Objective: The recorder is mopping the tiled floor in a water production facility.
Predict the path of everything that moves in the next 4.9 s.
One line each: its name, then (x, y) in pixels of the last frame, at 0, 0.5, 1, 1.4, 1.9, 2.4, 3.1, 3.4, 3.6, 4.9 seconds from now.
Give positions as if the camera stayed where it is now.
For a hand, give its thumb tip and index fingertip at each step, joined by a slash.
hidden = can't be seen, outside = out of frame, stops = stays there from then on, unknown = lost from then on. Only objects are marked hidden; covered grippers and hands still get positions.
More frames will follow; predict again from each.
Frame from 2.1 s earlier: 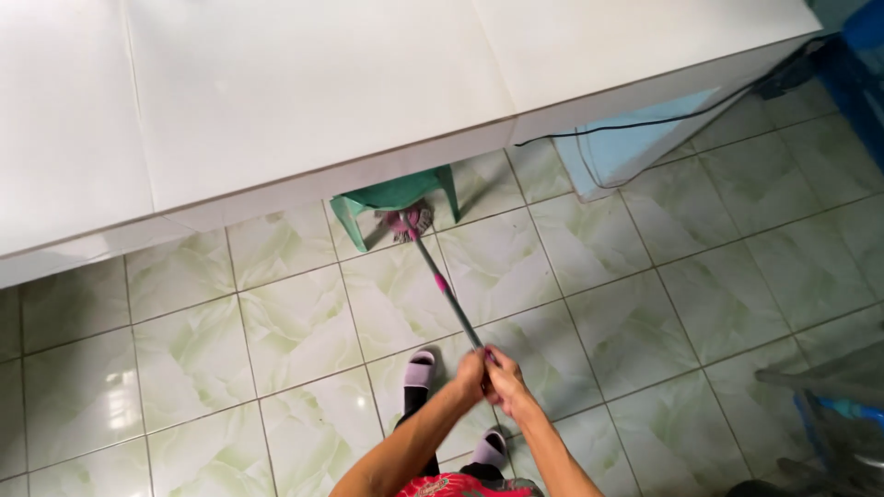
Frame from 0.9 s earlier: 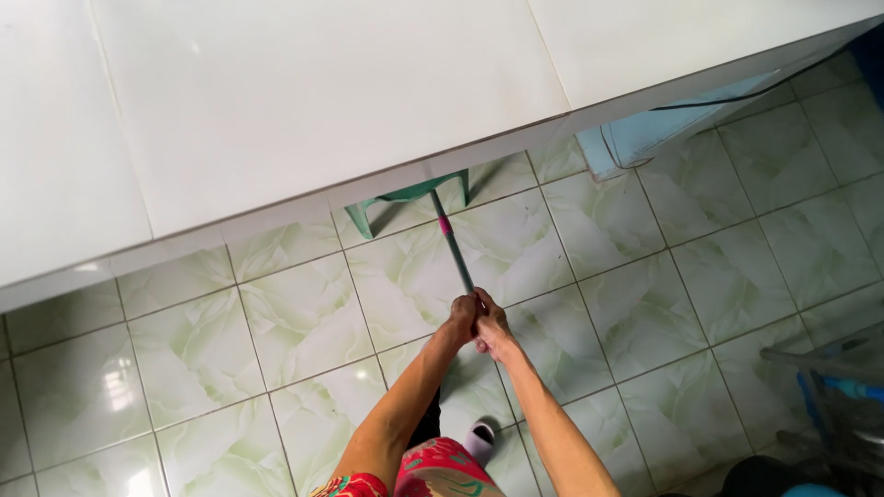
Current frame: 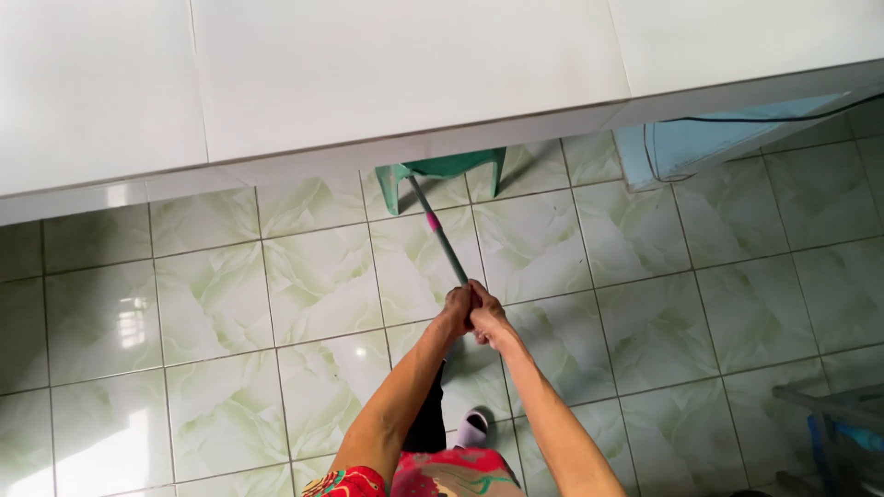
pink and grey spin mop: (434, 222) (502, 311) (449, 337) (365, 269) (310, 243) (278, 229) (254, 198) (285, 165) (274, 173) (86, 381)
left hand: (472, 295)/(483, 306) (576, 375)/(596, 383) (528, 376)/(547, 384) (410, 317)/(422, 334) (309, 305)/(330, 312) (237, 302)/(252, 296) (184, 251)/(201, 260) (237, 204)/(250, 209) (236, 222)/(242, 230) (91, 437)/(102, 440)
right hand: (479, 320)/(471, 286) (584, 411)/(573, 380) (533, 417)/(522, 389) (405, 337)/(401, 324) (332, 289)/(333, 284) (255, 288)/(258, 295) (210, 246)/(205, 254) (238, 207)/(232, 209) (206, 220)/(204, 223) (9, 487)/(49, 471)

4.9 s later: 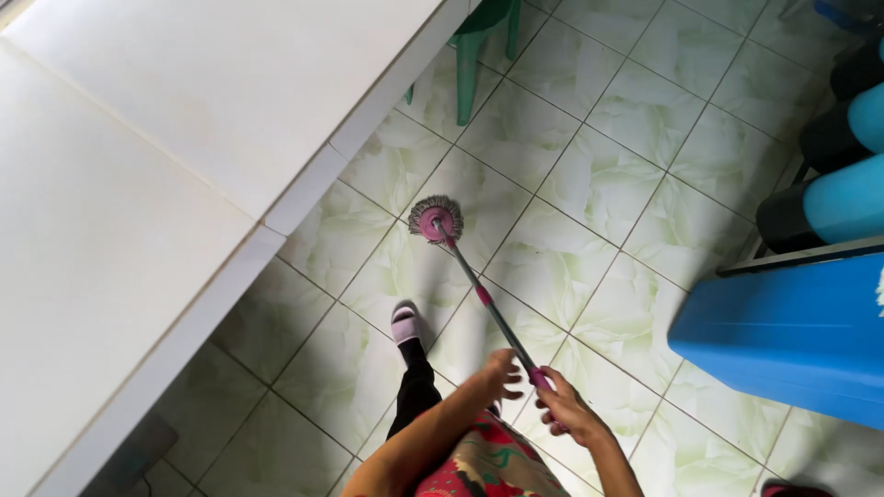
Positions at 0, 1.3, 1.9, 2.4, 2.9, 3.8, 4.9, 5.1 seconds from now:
pink and grey spin mop: (483, 295) (387, 142) (363, 199) (405, 217) (456, 260) (295, 266) (456, 348) (431, 327)
left hand: (518, 349)/(521, 355) (433, 203)/(440, 198) (426, 237)/(422, 233) (476, 234)/(490, 237) (540, 250)/(553, 256) (362, 274)/(345, 276) (482, 398)/(475, 383) (421, 383)/(438, 391)
right hand: (538, 382)/(536, 366) (436, 182)/(434, 184) (432, 223)/(424, 217) (494, 234)/(473, 233) (559, 254)/(541, 253) (355, 286)/(349, 278) (483, 411)/(481, 404) (435, 377)/(428, 378)

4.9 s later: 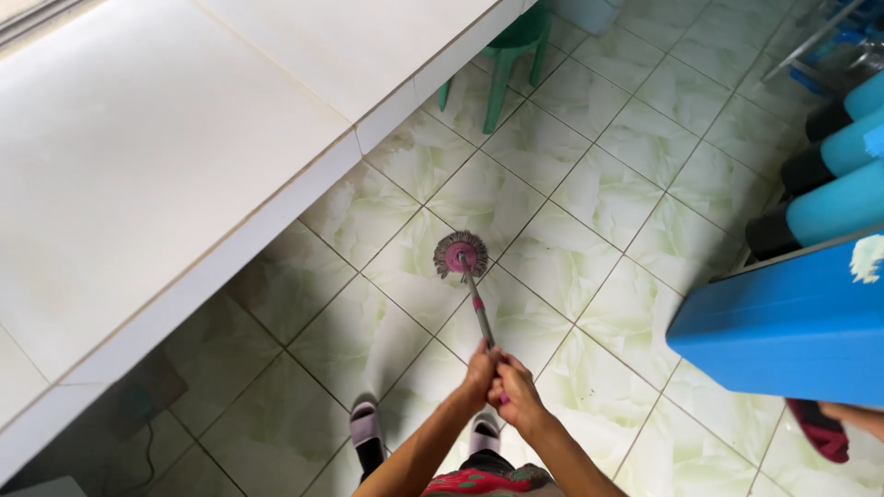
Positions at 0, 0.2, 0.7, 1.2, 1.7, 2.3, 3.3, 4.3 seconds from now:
pink and grey spin mop: (478, 302) (457, 278) (397, 300) (464, 246) (526, 207) (523, 246) (658, 280) (700, 223)
left hand: (497, 352)/(490, 343) (443, 326)/(457, 337) (348, 362)/(359, 353) (424, 294)/(427, 294) (489, 248)/(489, 248) (491, 270)/(489, 279) (651, 341)/(639, 347) (683, 294)/(702, 284)
right hand: (498, 361)/(496, 355) (455, 327)/(447, 329) (368, 333)/(371, 353) (434, 282)/(431, 289) (497, 242)/(493, 244) (494, 285)/(483, 288) (644, 346)/(654, 347) (706, 285)/(698, 290)

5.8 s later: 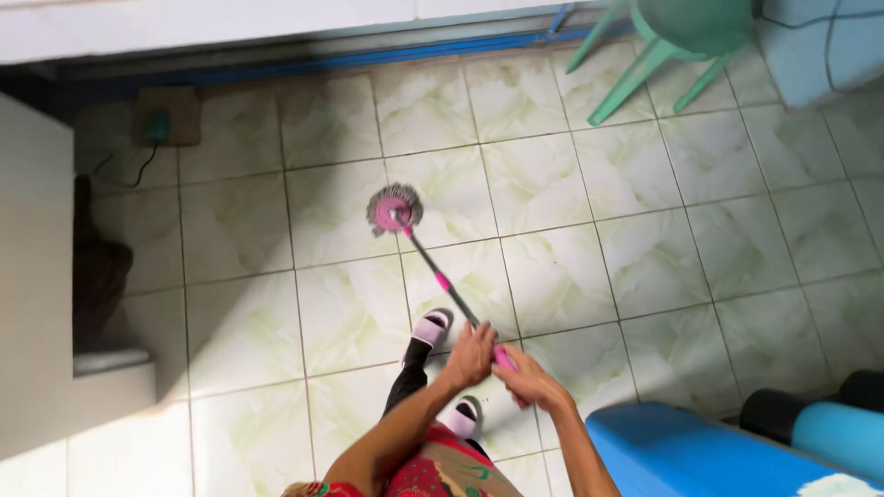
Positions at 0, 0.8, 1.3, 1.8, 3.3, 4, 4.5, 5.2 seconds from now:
pink and grey spin mop: (443, 282) (360, 204) (298, 99) (362, 178) (266, 254) (224, 95) (233, 194) (191, 209)
left hand: (491, 360)/(493, 337) (410, 274)/(390, 238) (320, 169)/(324, 171) (392, 253)/(389, 251) (317, 309)/(316, 304) (276, 149)/(283, 155) (295, 238)/(315, 244) (256, 254)/(240, 252)
right hand: (496, 372)/(494, 355) (424, 250)/(415, 249) (346, 150)/(342, 151) (399, 259)/(398, 254) (317, 305)/(312, 302) (273, 141)/(269, 141) (284, 234)/(289, 230) (211, 270)/(218, 259)

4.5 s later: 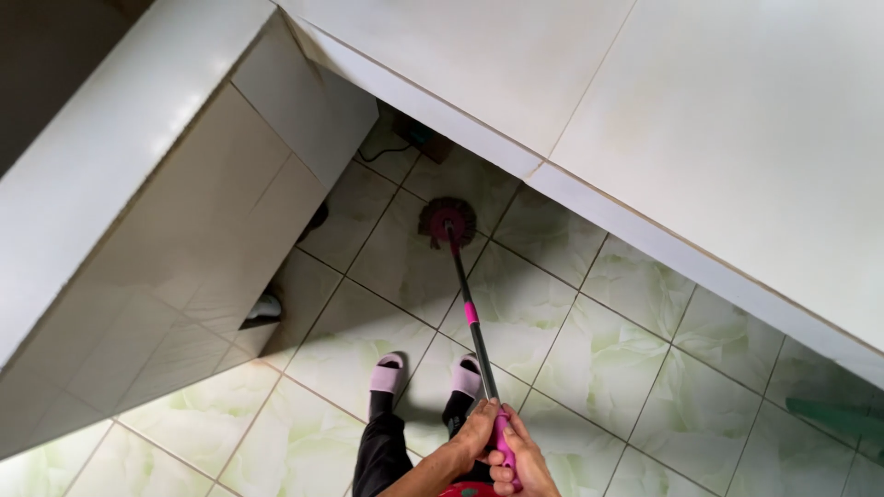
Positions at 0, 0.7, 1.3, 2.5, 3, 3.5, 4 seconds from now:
pink and grey spin mop: (471, 313) (425, 292) (422, 459) (447, 341) (555, 413) (618, 456) (438, 359)
left hand: (493, 393)/(500, 402) (438, 356)/(421, 332) outside (450, 412)/(432, 388) (548, 491)/(536, 471) outside (440, 429)/(434, 412)
right hand: (507, 419)/(503, 400) (420, 391)/(425, 373) outside (438, 449)/(438, 434) outside outside (437, 461)/(438, 454)

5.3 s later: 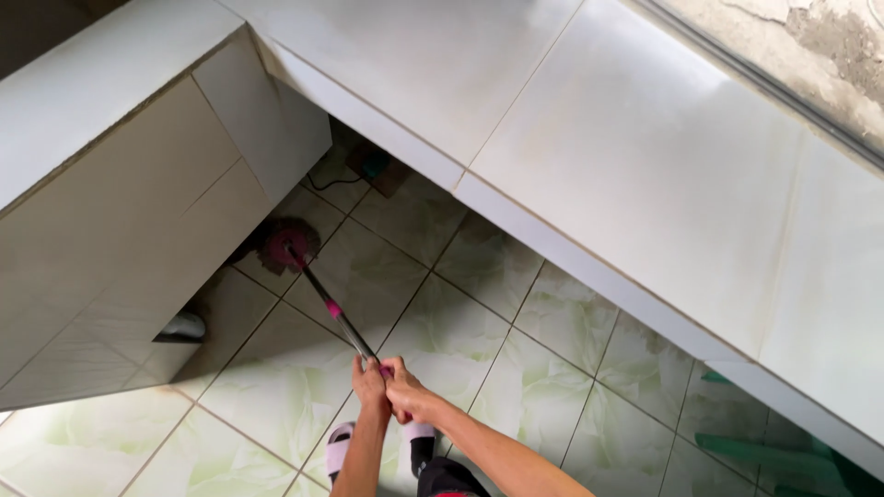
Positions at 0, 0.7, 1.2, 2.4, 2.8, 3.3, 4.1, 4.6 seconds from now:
pink and grey spin mop: (333, 308) (299, 361) (291, 386) outside outside outside outside outside
left hand: (374, 360)/(365, 355) (370, 386)/(366, 383) (365, 405)/(356, 405) outside outside outside outside outside
right hand: (387, 376)/(384, 370) (378, 403)/(375, 401) (372, 437)/(369, 431) outside outside outside outside outside

